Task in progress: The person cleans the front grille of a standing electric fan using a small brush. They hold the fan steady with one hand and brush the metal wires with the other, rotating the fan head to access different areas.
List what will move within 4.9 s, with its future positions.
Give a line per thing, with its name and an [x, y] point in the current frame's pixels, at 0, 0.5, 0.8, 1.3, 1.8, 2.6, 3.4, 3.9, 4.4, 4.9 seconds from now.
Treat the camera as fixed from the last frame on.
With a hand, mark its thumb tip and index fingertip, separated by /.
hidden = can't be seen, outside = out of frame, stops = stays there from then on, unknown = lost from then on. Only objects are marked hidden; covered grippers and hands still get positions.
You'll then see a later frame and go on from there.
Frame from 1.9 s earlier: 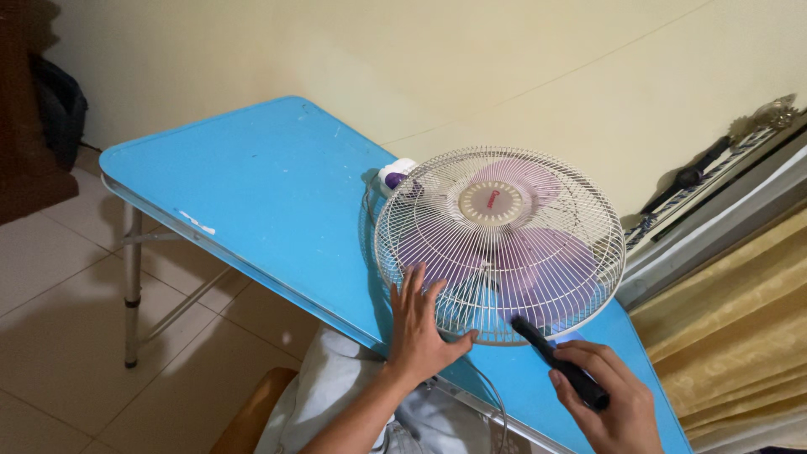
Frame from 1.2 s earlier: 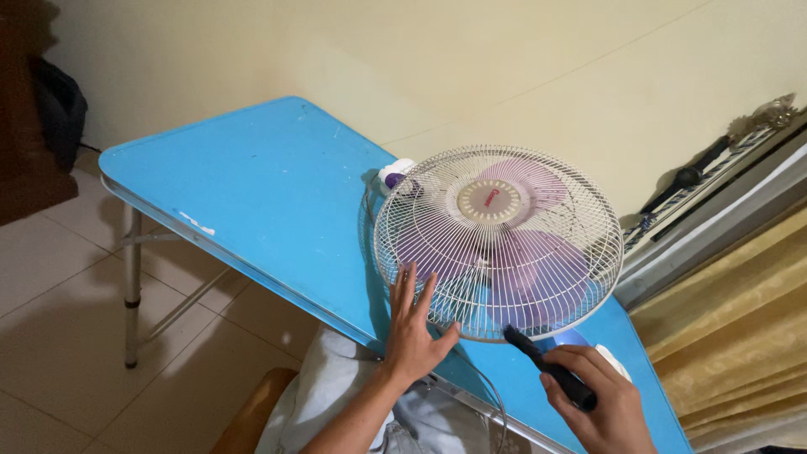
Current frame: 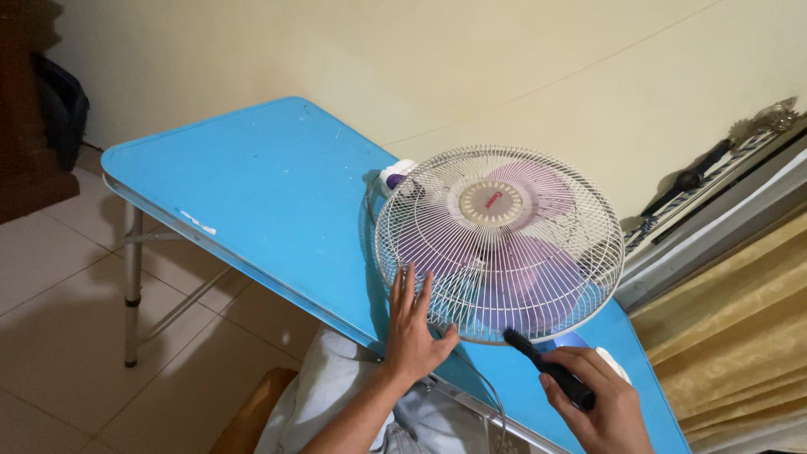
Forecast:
left hand: [452, 327]/[428, 272] [463, 331]/[434, 276] [464, 333]/[435, 275] [459, 331]/[432, 275] [456, 328]/[440, 279] [452, 331]/[440, 280] [469, 338]/[436, 276] [458, 333]/[433, 277] [454, 324]/[451, 285] [468, 334]/[449, 284]

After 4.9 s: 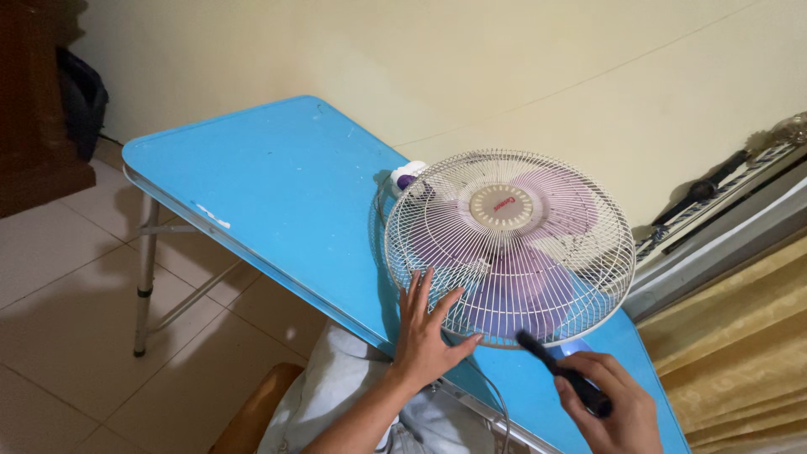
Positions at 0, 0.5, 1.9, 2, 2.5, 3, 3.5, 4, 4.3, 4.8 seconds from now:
left hand: [477, 337]/[459, 286] [483, 338]/[458, 286] [472, 335]/[451, 281] [471, 335]/[451, 280] [463, 330]/[447, 277] stops

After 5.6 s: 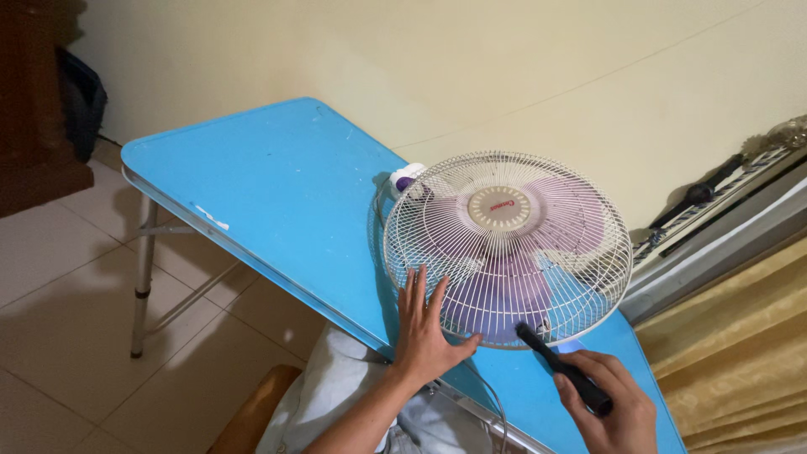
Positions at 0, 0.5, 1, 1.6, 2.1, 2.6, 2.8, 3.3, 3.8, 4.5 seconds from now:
small black brush: [562, 368] [563, 371] [550, 377] [556, 364] [556, 366] [550, 369] [555, 365] [543, 370] [548, 369] [532, 397]
left hand: [477, 339]/[442, 276] [474, 336]/[443, 276] [462, 333]/[441, 274] [459, 331]/[441, 275] [451, 325]/[444, 277] [473, 334]/[447, 276] [470, 334]/[446, 276] [463, 327]/[444, 276] stops
right hand: [556, 380]/[567, 356] [556, 379]/[568, 357] [541, 388]/[551, 367] [551, 376]/[561, 353] [551, 375]/[562, 353] [545, 378]/[553, 355] [549, 376]/[559, 352] [539, 385]/[545, 360] [541, 382]/[550, 354] [530, 414]/[534, 387]

